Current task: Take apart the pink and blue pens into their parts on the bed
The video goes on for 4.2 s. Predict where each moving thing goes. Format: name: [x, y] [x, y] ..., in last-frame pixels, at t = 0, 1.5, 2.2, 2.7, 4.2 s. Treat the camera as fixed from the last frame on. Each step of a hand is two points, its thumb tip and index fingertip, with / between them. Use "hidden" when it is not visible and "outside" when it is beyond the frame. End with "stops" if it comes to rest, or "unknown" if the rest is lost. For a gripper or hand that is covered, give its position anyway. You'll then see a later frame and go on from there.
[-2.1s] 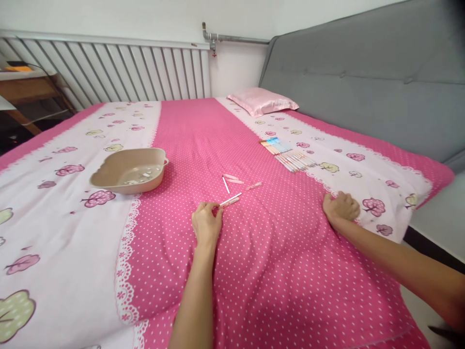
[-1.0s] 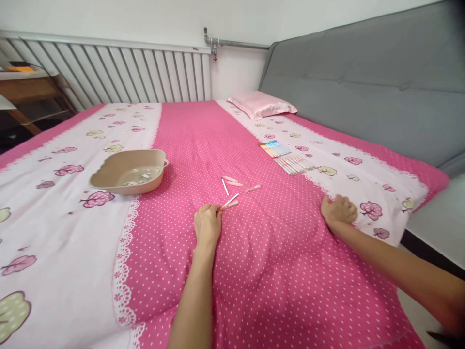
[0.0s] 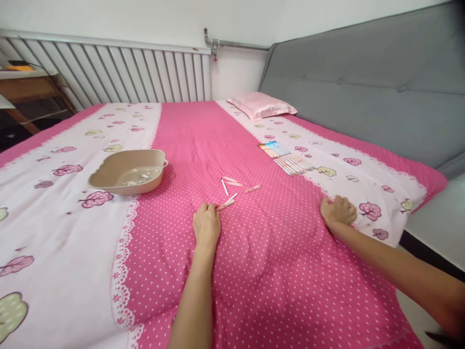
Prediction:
right hand: [326, 199]/[335, 196] [326, 199]/[334, 196] [326, 199]/[334, 196] [326, 198]/[335, 196] [315, 190]/[330, 187]

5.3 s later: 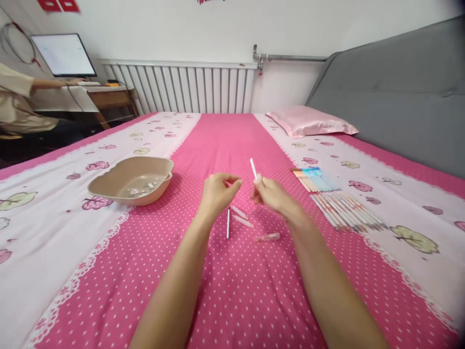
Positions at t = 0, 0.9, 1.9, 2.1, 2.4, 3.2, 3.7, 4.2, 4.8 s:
white pen refill: [254, 171] [252, 206] [258, 179] [263, 172] [260, 174] [227, 180] [218, 181] stops
pink patterned pen barrel: hidden [255, 198] [256, 199] [256, 199] [256, 199] [256, 199] [258, 202] [247, 211] [247, 211]
translucent pink pen grip section: [243, 221] [245, 219] [239, 197] [239, 196] [238, 195] [227, 188] [220, 185] stops
left hand: [240, 183]/[241, 183] [233, 212]/[239, 214] [240, 198]/[239, 200] [241, 197]/[240, 200] [239, 196]/[239, 198] [230, 188]/[230, 189] [225, 186]/[222, 187] stops
right hand: [250, 176]/[253, 193] [259, 199]/[263, 195] [253, 184]/[264, 163] [259, 176]/[281, 152] [258, 179]/[265, 156] [256, 190]/[249, 178] [263, 207]/[259, 202] [264, 236]/[259, 225] [249, 207]/[247, 201]

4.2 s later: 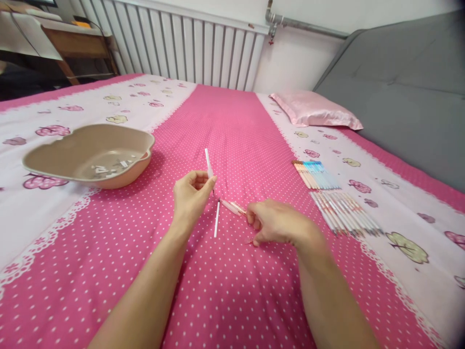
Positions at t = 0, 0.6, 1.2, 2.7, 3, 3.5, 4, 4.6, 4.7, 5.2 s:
white pen refill: [209, 169] [210, 169] [210, 169] [244, 181] [244, 181] [242, 183] [238, 185] hidden hidden hidden
pink patterned pen barrel: [240, 208] [240, 209] [240, 194] [267, 156] [267, 155] [259, 159] [252, 163] stops
translucent pink pen grip section: [211, 174] [211, 175] [212, 177] [233, 195] [234, 194] stops
left hand: [217, 178]/[212, 178] [218, 177]/[212, 178] [218, 178]/[213, 179] [234, 198]/[238, 199] [235, 198]/[239, 198] [235, 197]/[239, 198] [236, 196]/[239, 196] stops
right hand: [257, 240]/[252, 226] [243, 204]/[241, 196] [246, 205]/[241, 202] [260, 164]/[256, 155] [259, 164]/[256, 155] [253, 169]/[249, 159] [246, 174]/[242, 164] [244, 175]/[241, 165] stops

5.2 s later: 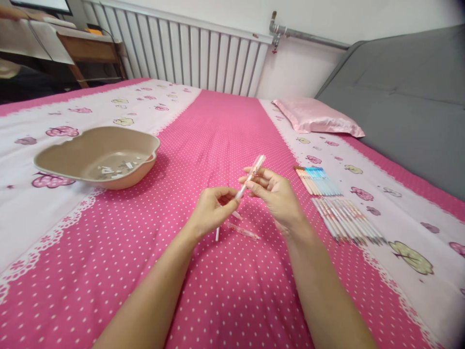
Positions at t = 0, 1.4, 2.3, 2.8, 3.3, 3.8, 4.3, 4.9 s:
right hand: [246, 182]/[244, 170] [245, 180]/[244, 167] [248, 179]/[250, 167] [252, 175]/[254, 151] [246, 181]/[249, 165] [247, 180]/[246, 160] [245, 183]/[248, 167] [248, 178]/[245, 161]

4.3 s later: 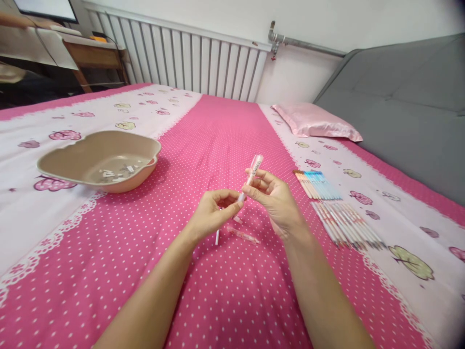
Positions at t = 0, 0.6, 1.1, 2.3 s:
left hand: [247, 204]/[247, 202] [237, 200]/[245, 204] [239, 201]/[244, 205] [244, 202]/[247, 209]

